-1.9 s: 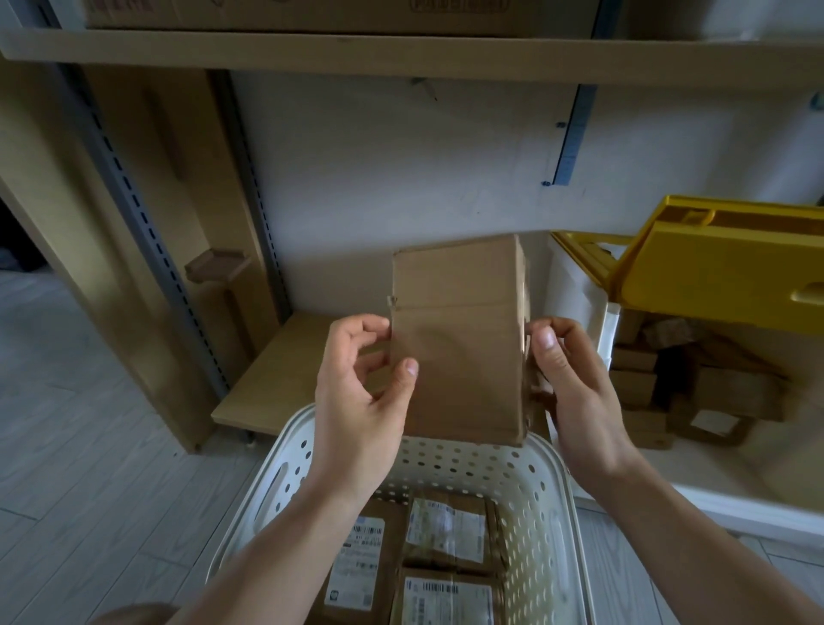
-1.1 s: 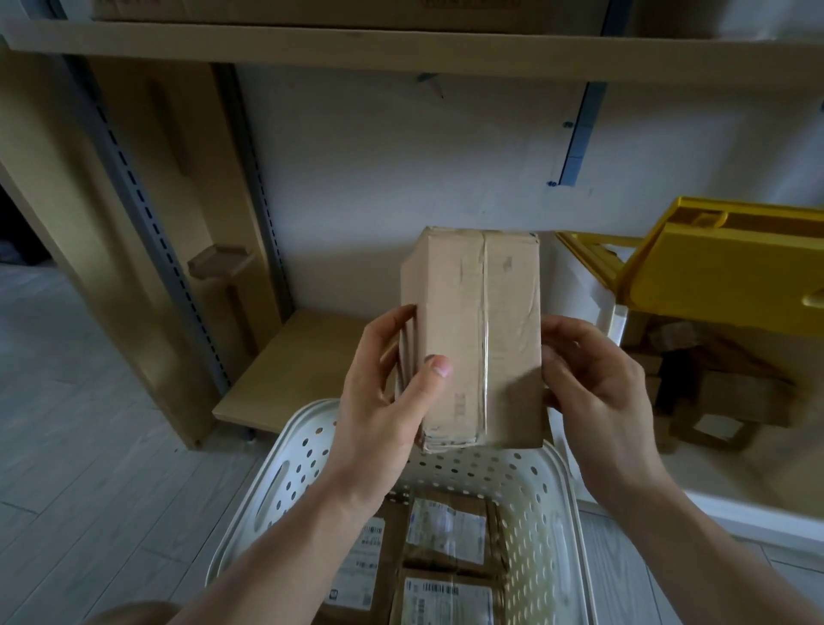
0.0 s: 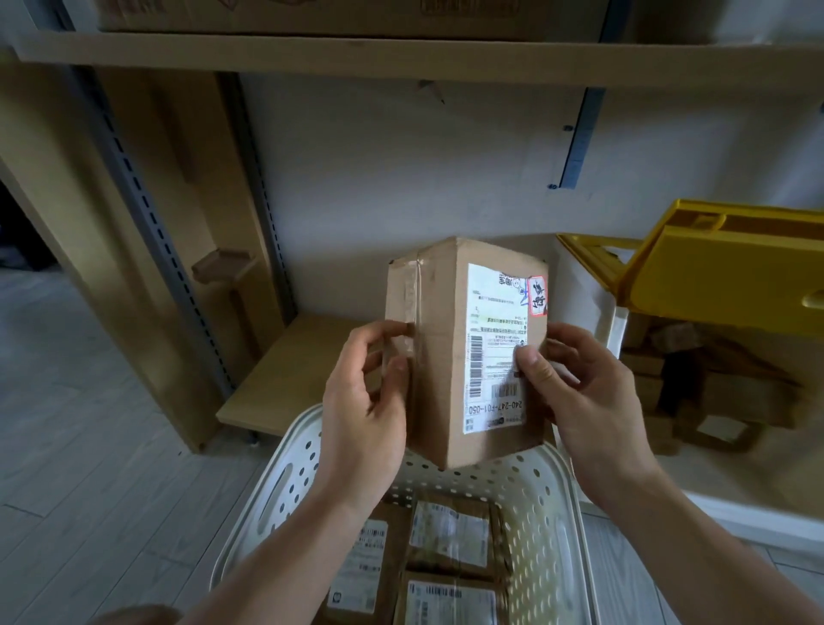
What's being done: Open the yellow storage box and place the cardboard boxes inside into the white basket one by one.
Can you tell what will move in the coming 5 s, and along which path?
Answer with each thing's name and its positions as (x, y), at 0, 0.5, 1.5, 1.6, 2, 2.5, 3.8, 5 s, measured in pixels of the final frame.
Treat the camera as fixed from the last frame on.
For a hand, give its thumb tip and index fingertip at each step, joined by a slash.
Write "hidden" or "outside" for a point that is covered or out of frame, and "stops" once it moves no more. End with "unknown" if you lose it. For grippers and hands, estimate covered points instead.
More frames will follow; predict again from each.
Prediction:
cardboard box with white label and red-edged sticker: (467, 350) (472, 349) (465, 351) (463, 350) (452, 333) (466, 319) (453, 320) (456, 327)
left hand: (409, 352)/(411, 327) (422, 358)/(428, 329) (433, 367)/(428, 329) (426, 368)/(427, 333) (411, 356)/(370, 315) (397, 344)/(380, 299) (396, 333)/(329, 282) (416, 342)/(409, 299)
right hand: (527, 356)/(526, 330) (544, 348)/(530, 323) (517, 379)/(563, 276) (515, 394)/(561, 277) (500, 375)/(546, 320) (504, 371)/(541, 349) (499, 377)/(538, 308) (504, 372)/(512, 326)

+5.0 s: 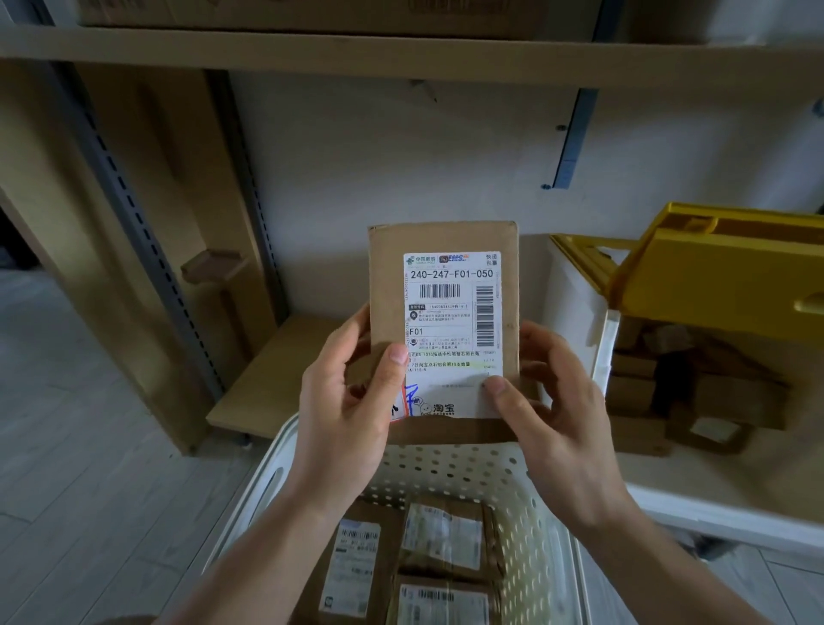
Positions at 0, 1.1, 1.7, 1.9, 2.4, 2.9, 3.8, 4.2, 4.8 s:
cardboard box with white label and red-edged sticker: (444, 332) (447, 342) (449, 339) (451, 340) (447, 367) (421, 418) (383, 453) (373, 487) (362, 495)
left hand: (403, 348)/(397, 304) (395, 351)/(408, 312) (390, 349)/(401, 309) (393, 349)/(406, 312) (396, 375)/(394, 351) (376, 420)/(368, 397) (346, 447)/(337, 442) (351, 497)/(342, 491) (350, 521)/(350, 516)
right hand: (493, 379)/(502, 331) (496, 375)/(501, 325) (502, 369)/(502, 324) (503, 369)/(502, 325) (500, 381)/(492, 349) (470, 424)/(458, 395) (424, 435)/(409, 429) (418, 460)/(402, 448) (396, 475)/(383, 448)

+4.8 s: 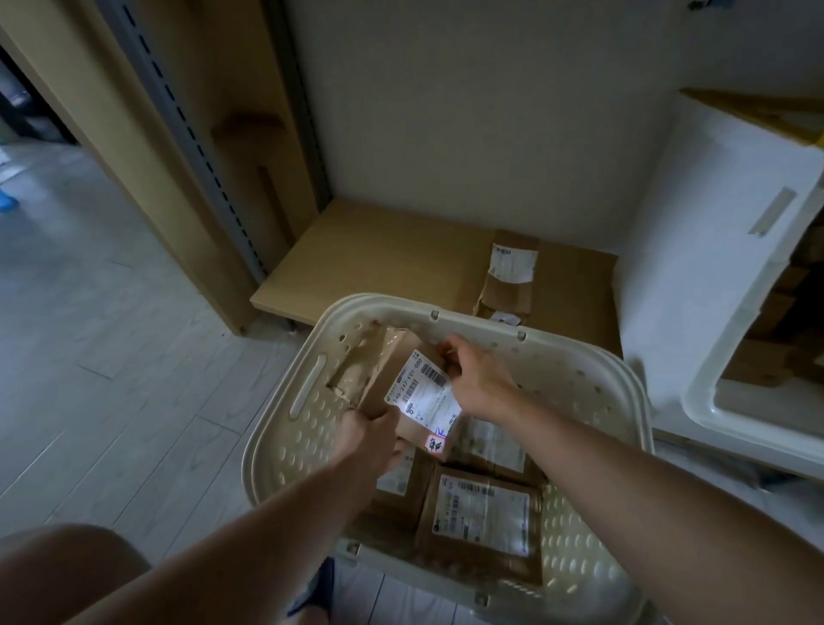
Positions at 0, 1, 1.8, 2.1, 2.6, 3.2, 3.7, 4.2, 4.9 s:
cardboard box with white label and red-edged sticker: (409, 390) (412, 407) (408, 410) (405, 411) (409, 413) (410, 413) (414, 411) (409, 419) (411, 419)
left hand: (396, 413)/(397, 409) (370, 413)/(400, 431) (366, 417)/(402, 440) (365, 417)/(395, 434) (361, 414)/(391, 425) (362, 401)/(360, 410) (358, 390)/(372, 417) (371, 403)/(373, 425) (386, 410)/(369, 416)
right hand: (446, 374)/(433, 345) (421, 370)/(426, 364) (412, 379)/(424, 375) (417, 378)/(427, 378) (429, 379)/(426, 375) (410, 363)/(424, 373) (412, 364)/(447, 397) (427, 391)/(437, 389) (431, 411)/(443, 392)

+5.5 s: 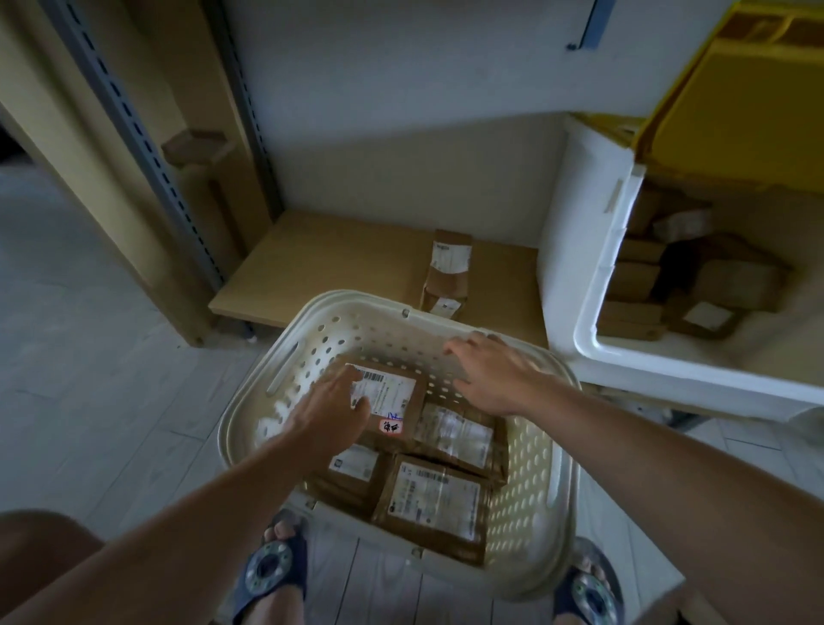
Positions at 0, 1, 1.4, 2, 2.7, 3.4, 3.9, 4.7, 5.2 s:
long crumpled cardboard box wrapped in clear tape: (739, 273) (739, 273) (739, 273) (739, 273) (739, 273) (739, 273) (748, 267) (748, 272) (747, 308)
white perforated plastic basket: (402, 438) (410, 432) (413, 417) (405, 394) stops
left hand: (362, 396)/(362, 374) (416, 337)/(420, 314) (390, 332)/(393, 312) (411, 310)/(418, 288) (541, 265)/(560, 243) (720, 286)/(763, 273) (711, 270)/(716, 254) (754, 290)/(751, 278) (761, 255)/(709, 266)
right hand: (450, 380)/(444, 345) (486, 337)/(477, 329) (452, 311)/(462, 307) (463, 323)/(455, 276) (581, 303)/(579, 264) (800, 318)/(810, 282) (762, 261)/(784, 255) (789, 263)/(786, 265) outside/(809, 300)

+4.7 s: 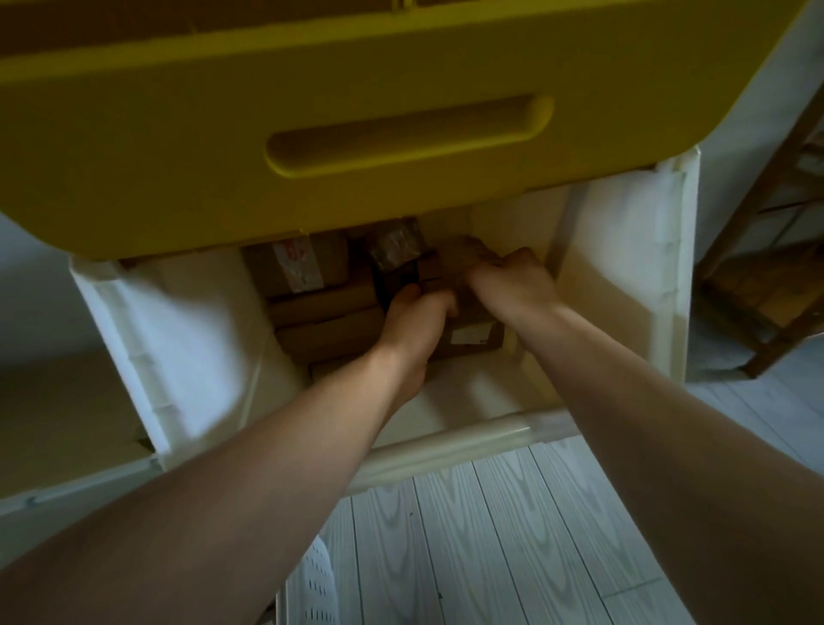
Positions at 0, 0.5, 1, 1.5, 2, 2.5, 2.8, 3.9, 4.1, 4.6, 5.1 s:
long crumpled cardboard box wrapped in clear tape: (461, 281) (464, 327) (437, 382) (225, 570) outside outside outside outside outside outside outside
left hand: (455, 309)/(455, 292) (424, 279)/(403, 299) (352, 376)/(337, 377) unknown
right hand: (474, 266)/(483, 263) (488, 281)/(500, 304) (444, 336)/(451, 340) (168, 598)/(256, 448) outside outside outside outside outside outside outside

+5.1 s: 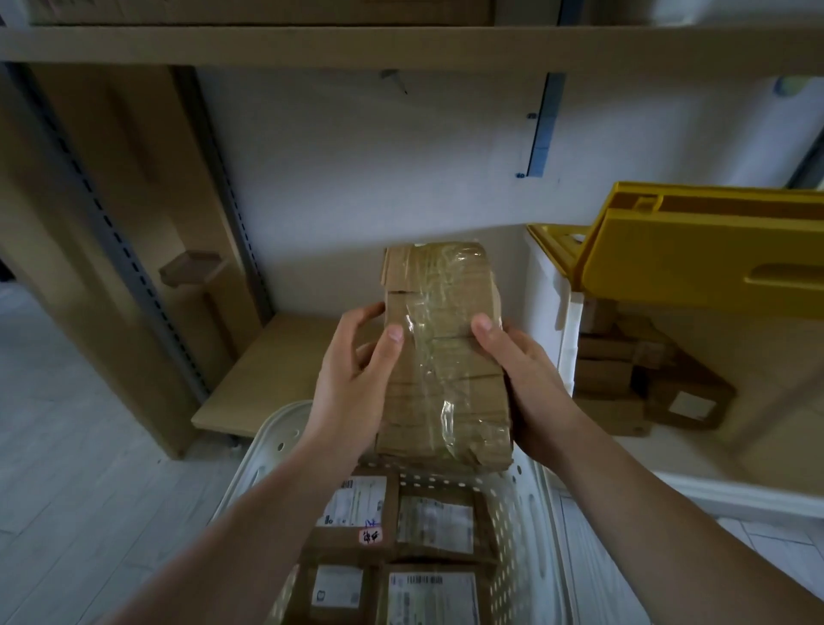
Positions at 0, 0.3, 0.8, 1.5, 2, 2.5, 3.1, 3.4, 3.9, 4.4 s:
long crumpled cardboard box wrapped in clear tape: (444, 356) (432, 361) (424, 352) (434, 358) (421, 364) (429, 367) (424, 362) (414, 351) (396, 348) (386, 363)
left hand: (395, 328)/(391, 309) (389, 331)/(387, 301) (435, 360)/(398, 317) (422, 345)/(416, 310) (416, 343)/(401, 329) (398, 348)/(409, 335) (388, 348)/(395, 332) (352, 335)/(361, 327) (307, 329)/(318, 320) (316, 362)/(297, 357)
right hand: (473, 319)/(460, 320) (483, 323)/(455, 318) (471, 314)/(419, 323) (463, 321)/(428, 327) (456, 342)/(459, 326) (452, 344)/(442, 337) (452, 408)/(437, 371) (474, 403)/(459, 351) (469, 355)/(477, 307) (463, 318)/(477, 311)

